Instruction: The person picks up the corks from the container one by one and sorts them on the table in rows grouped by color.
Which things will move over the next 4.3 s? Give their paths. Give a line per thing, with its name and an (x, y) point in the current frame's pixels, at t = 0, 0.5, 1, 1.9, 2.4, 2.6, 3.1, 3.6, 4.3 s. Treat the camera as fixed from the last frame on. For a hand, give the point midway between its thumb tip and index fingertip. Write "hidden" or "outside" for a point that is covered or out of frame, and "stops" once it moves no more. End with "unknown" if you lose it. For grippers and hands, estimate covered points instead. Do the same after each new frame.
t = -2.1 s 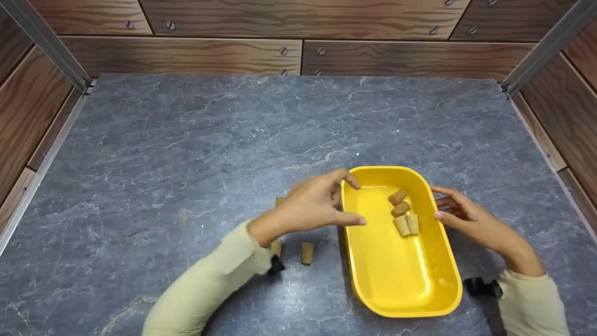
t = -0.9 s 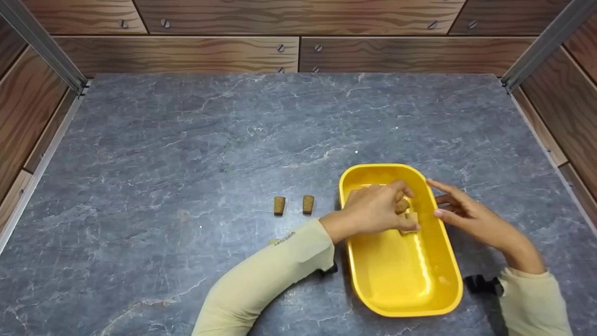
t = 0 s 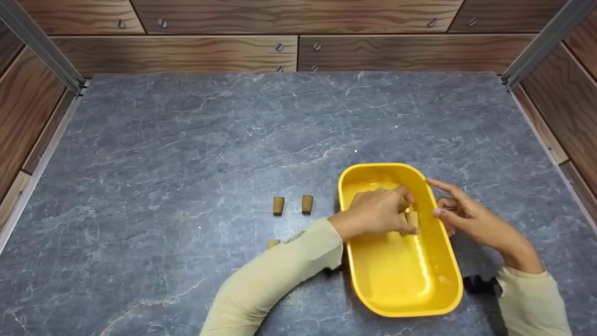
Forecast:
light tan cork: (403, 224) (403, 222) (403, 223) (404, 224) (402, 207) (392, 205) (347, 199) (285, 208) (243, 240)
left hand: (421, 221) (415, 225) (413, 228) (408, 232) (409, 215) (401, 212) (358, 206) (297, 213) (258, 244)

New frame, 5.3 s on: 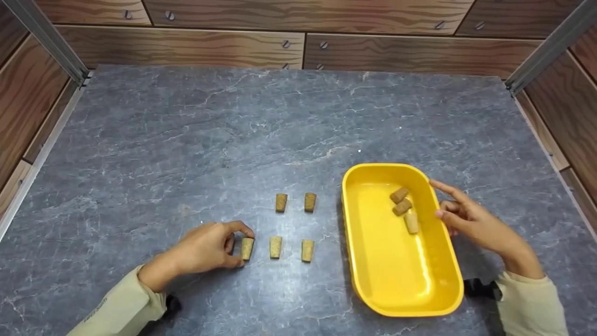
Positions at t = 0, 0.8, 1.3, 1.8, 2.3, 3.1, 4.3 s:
left hand: (260, 253) (293, 221) (357, 209) (399, 209) (425, 213) (426, 231) (419, 224)

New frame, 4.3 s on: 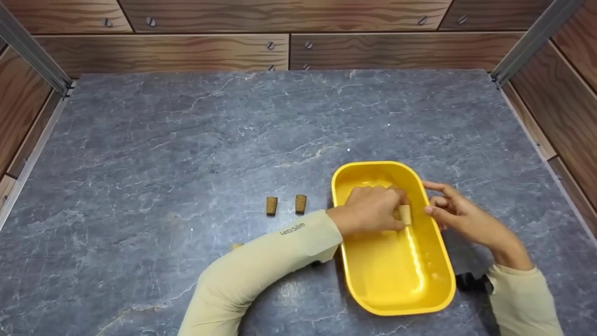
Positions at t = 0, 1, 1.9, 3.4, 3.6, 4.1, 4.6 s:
light tan cork: (405, 215) (360, 227) (220, 240) (197, 254) stops
left hand: (410, 221) (367, 231) (234, 245) (217, 232) (223, 215) (269, 189) (330, 173)

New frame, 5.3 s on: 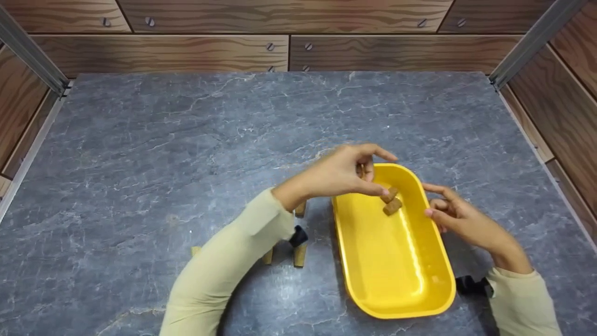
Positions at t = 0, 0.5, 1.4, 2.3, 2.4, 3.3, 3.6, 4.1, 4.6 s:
dark brown cork: (392, 206) (392, 206) (393, 206) (388, 184) (379, 177) (291, 164) (261, 177) (240, 197) (239, 206)
left hand: (398, 183) (415, 201) (407, 209) (396, 194) (388, 187) (305, 174) (276, 186) (255, 204) (254, 213)

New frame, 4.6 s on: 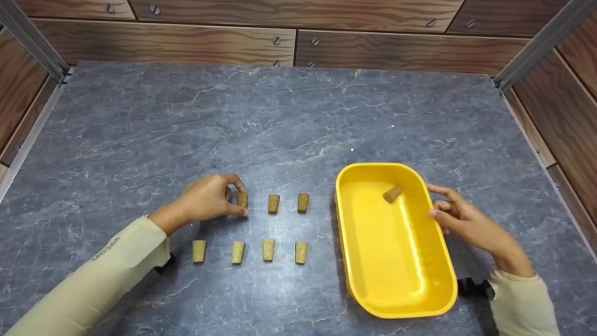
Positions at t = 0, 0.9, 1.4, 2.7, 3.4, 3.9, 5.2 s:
left hand: (256, 208) (258, 204) (272, 183) (384, 175) (411, 185) (417, 191) (396, 198)

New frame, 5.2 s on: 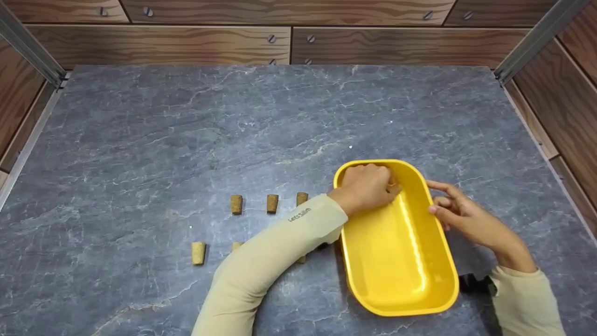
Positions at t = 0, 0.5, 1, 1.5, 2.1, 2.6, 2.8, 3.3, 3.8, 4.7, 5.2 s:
dark brown cork: (394, 189) (395, 193) (408, 188) (404, 186) (357, 184) (294, 182) (270, 184) (222, 190) (202, 199) (195, 205) (196, 205)
left hand: (395, 194) (401, 199) (412, 195) (404, 192) (357, 188) (298, 187) (276, 189) (230, 197) (211, 204) (206, 210) (204, 210)

